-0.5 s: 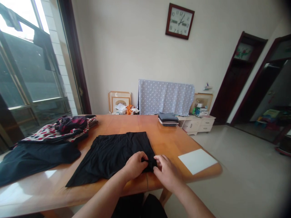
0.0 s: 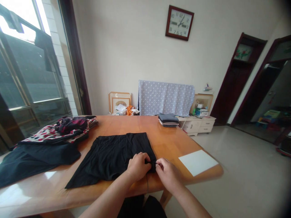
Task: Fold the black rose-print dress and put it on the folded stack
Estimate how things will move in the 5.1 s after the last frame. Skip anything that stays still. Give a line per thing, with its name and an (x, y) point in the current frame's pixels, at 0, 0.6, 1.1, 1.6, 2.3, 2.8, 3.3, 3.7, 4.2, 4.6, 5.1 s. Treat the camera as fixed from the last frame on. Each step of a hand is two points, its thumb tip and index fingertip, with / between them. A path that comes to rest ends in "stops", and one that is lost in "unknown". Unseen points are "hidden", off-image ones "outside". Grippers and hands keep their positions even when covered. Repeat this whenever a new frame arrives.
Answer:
black dress: (116, 157) (116, 157) (116, 157) (116, 158) (116, 157) (116, 157) (116, 158) (118, 158) (117, 157) (122, 157) (122, 157)
left hand: (149, 165)/(149, 163) (148, 166)/(148, 163) (148, 167)/(149, 164) (148, 167)/(150, 165) (151, 168)/(151, 164) (149, 169)/(151, 164) (149, 169)/(150, 167) (150, 169)/(150, 170) (133, 168)/(133, 168) (140, 153)/(138, 146) (139, 151)/(136, 147)
right hand: (159, 166)/(157, 166) (157, 167)/(158, 168) (157, 167)/(158, 167) (158, 167)/(158, 165) (160, 167)/(158, 167) (164, 170)/(161, 171) (159, 170)/(156, 168) (158, 165)/(157, 166) (155, 162)/(154, 166) (141, 147)/(142, 142) (142, 146)/(142, 144)

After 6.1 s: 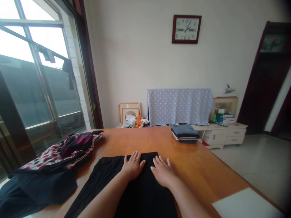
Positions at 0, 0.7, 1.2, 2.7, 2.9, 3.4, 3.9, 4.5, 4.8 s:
black dress: (128, 185) (128, 185) (128, 185) (121, 205) (121, 204) (121, 206) (120, 204) (124, 196) (124, 196)
left hand: (145, 161)/(142, 154) (112, 170)/(107, 163) (102, 195)/(104, 183) outside outside outside outside (83, 200)/(70, 204) (90, 209)/(73, 214)
right hand: (152, 165)/(153, 157) (153, 169)/(154, 161) (151, 173)/(152, 163) outside outside outside outside (120, 214)/(115, 213) (113, 195)/(112, 197)

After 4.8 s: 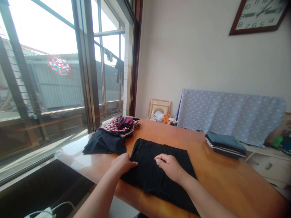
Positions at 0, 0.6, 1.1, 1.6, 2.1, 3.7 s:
black dress: (158, 168) (160, 166) (160, 168) (180, 173) stops
left hand: (138, 163)/(128, 162) (135, 165)/(131, 161) (139, 158)/(139, 154) (182, 166)/(185, 157) (193, 185)/(196, 177) (165, 155)/(168, 153)
right hand: (158, 160)/(155, 162) (132, 146)/(139, 147) (143, 145)/(143, 145) (176, 143)/(179, 144) (185, 152)/(184, 152) (182, 148)/(183, 149)

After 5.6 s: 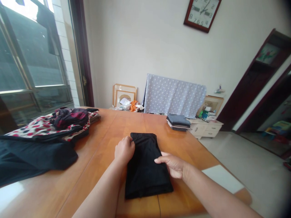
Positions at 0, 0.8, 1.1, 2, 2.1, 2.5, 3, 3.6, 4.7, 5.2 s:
black dress: (146, 165) (147, 165) (146, 164) (145, 162) (144, 162) (145, 163) (152, 165) (158, 161) (149, 148) (151, 161)
left hand: (133, 143)/(132, 142) (141, 151)/(138, 147) (129, 145)/(130, 144) (142, 159)/(136, 158) (142, 155)/(137, 155) (140, 155)/(139, 151) (139, 153)/(141, 150) (174, 202)/(167, 172) (147, 127)/(146, 129) unknown
right hand: (157, 164)/(153, 156) (168, 173)/(164, 169) (158, 145)/(159, 149) (133, 132)/(134, 131) (136, 128)/(136, 129) (157, 130)/(157, 131) (160, 140)/(162, 143) (159, 142)/(161, 144) (160, 144)/(158, 142) (166, 144)/(165, 143)

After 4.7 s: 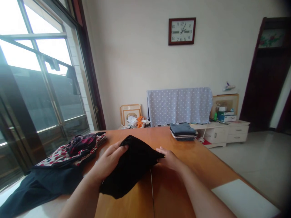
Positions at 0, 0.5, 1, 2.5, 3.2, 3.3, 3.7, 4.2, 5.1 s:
black dress: (131, 166) (144, 180) (145, 182) (148, 180) (144, 178) stops
right hand: (157, 160)/(157, 157) (163, 159)/(163, 158) (163, 156)/(166, 161) (168, 160)/(169, 160) (149, 163)/(147, 159) (144, 172)/(144, 161) (144, 173)/(149, 160) (160, 180)/(162, 164) (183, 200)/(185, 205)

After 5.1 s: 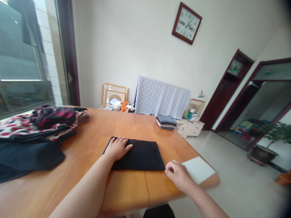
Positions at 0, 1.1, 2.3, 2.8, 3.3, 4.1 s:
left hand: (132, 145)/(129, 141) (132, 145)/(129, 140) (112, 130)/(114, 132) (123, 146)/(125, 141) (127, 145)/(128, 142) (128, 144)/(127, 142)
right hand: (169, 169)/(169, 172) (142, 149)/(147, 142) (142, 149)/(147, 144) (142, 142)/(141, 142) (141, 140)/(141, 141) (151, 139)/(150, 142)

